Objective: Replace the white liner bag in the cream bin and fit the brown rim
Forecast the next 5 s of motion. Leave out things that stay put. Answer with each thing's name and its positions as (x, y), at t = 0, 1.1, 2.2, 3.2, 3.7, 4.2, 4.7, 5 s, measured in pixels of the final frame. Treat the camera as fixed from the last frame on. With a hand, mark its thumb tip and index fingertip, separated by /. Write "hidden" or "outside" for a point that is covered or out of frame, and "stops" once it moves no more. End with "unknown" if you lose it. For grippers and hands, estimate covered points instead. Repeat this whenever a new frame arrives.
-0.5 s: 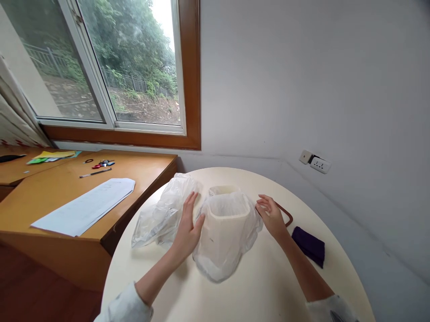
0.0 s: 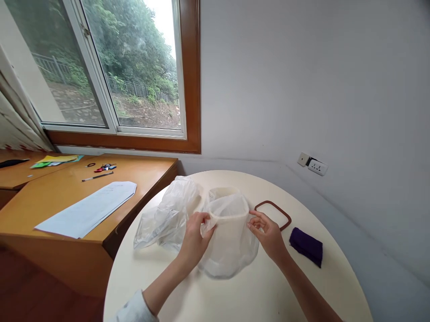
white plastic liner bag: (227, 234) (229, 239) (228, 243) (232, 247) (232, 249) (233, 247) (233, 247) (236, 249)
left hand: (212, 226)/(211, 221) (208, 249)/(212, 256) (225, 234)/(215, 225) (229, 238)/(226, 234) (232, 239)/(226, 235) (230, 237)/(225, 235) (231, 233)/(221, 237) (231, 237)/(220, 235)
right hand: (247, 223)/(248, 213) (259, 242)/(264, 248) (239, 223)/(232, 219) unknown

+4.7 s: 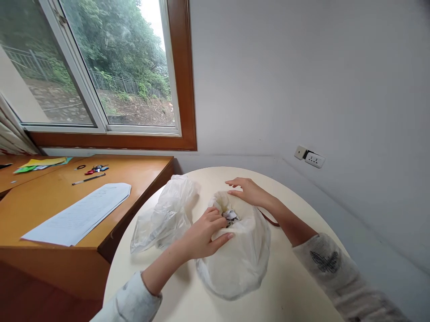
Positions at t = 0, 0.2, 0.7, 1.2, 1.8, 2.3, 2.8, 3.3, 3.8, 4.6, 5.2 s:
left hand: (232, 234)/(222, 239) (233, 238)/(221, 237) (232, 235)/(225, 235) (228, 237)/(226, 218) (225, 243)/(212, 210) (228, 247)/(212, 214) (223, 255)/(223, 232) (222, 254)/(219, 226) (213, 264)/(209, 230) (239, 240)/(235, 229) (202, 197)/(208, 186)
right hand: (230, 192)/(225, 184) (221, 197)/(216, 193) (230, 195)/(238, 201) (226, 200)/(220, 192) (227, 199)/(221, 190) (229, 215)/(233, 220) unknown

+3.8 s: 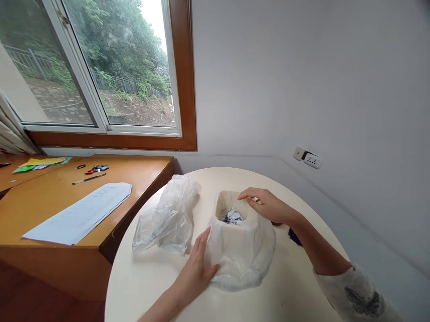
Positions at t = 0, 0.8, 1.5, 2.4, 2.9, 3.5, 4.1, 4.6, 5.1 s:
white plastic liner bag: (239, 241) (240, 245) (234, 245) (232, 248) stops
brown bin rim: (275, 220) (275, 220) (275, 220) (275, 220) (275, 220) (275, 220) (275, 220) (272, 208) (269, 209)
left hand: (214, 262)/(210, 228) (240, 237)/(236, 227) (204, 196)/(209, 185) (210, 217)/(210, 200) (230, 240)/(224, 217) (232, 243)/(216, 211) (219, 237)/(208, 210) (220, 238)/(212, 214) (223, 239)/(208, 210)
right hand: (249, 200)/(238, 200) (259, 192)/(246, 189) (266, 194)/(253, 189) (264, 211)/(256, 199) (241, 246)/(250, 205) (244, 251)/(252, 208) (276, 228)/(276, 212) (277, 230)/(272, 216) (274, 227)/(267, 220)

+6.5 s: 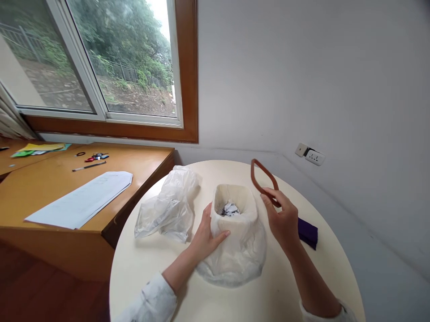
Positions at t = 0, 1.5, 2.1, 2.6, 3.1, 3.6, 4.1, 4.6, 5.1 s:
white plastic liner bag: (234, 236) (234, 236) (234, 236) (234, 236) (234, 236) (234, 236) (230, 246) (219, 213) (213, 196)
small cream bin: (233, 224) (233, 224) (233, 224) (233, 224) (233, 224) (233, 224) (230, 227) (221, 199) (215, 184)
brown bin rim: (265, 182) (233, 200) (235, 200) (235, 202) (236, 203) (235, 203) (232, 203) (222, 180) (216, 168)
left hand: (227, 231)/(213, 202) (229, 237)/(212, 203) (229, 236)/(215, 205) (227, 232)/(216, 206) (224, 228)/(216, 208) (224, 228)/(216, 207) (224, 228)/(213, 204) (219, 225)/(212, 202) (221, 234)/(219, 214)
right hand: (263, 197)/(260, 191) (233, 220)/(226, 215) (244, 187)/(241, 178) (245, 191)/(241, 182) (244, 193)/(240, 183) (247, 190)/(242, 181) (235, 226)/(226, 213) (223, 194)/(217, 187) (216, 179)/(211, 174)

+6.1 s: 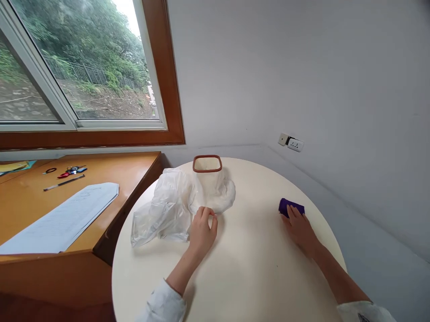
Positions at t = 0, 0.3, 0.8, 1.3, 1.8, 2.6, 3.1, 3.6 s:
folded purple cloth: (292, 208) (257, 219) (213, 220) (210, 216) (212, 220) stops
left hand: (213, 216)/(215, 217) (205, 211)/(205, 213) (203, 210)/(203, 213) (205, 212)/(206, 216) (219, 242)/(223, 240) (238, 284)/(238, 248) (238, 283)/(238, 248) unknown
right hand: (282, 216)/(286, 207) (253, 238)/(252, 224) (209, 245)/(206, 229) (210, 238)/(203, 223) (246, 250)/(237, 233) unknown

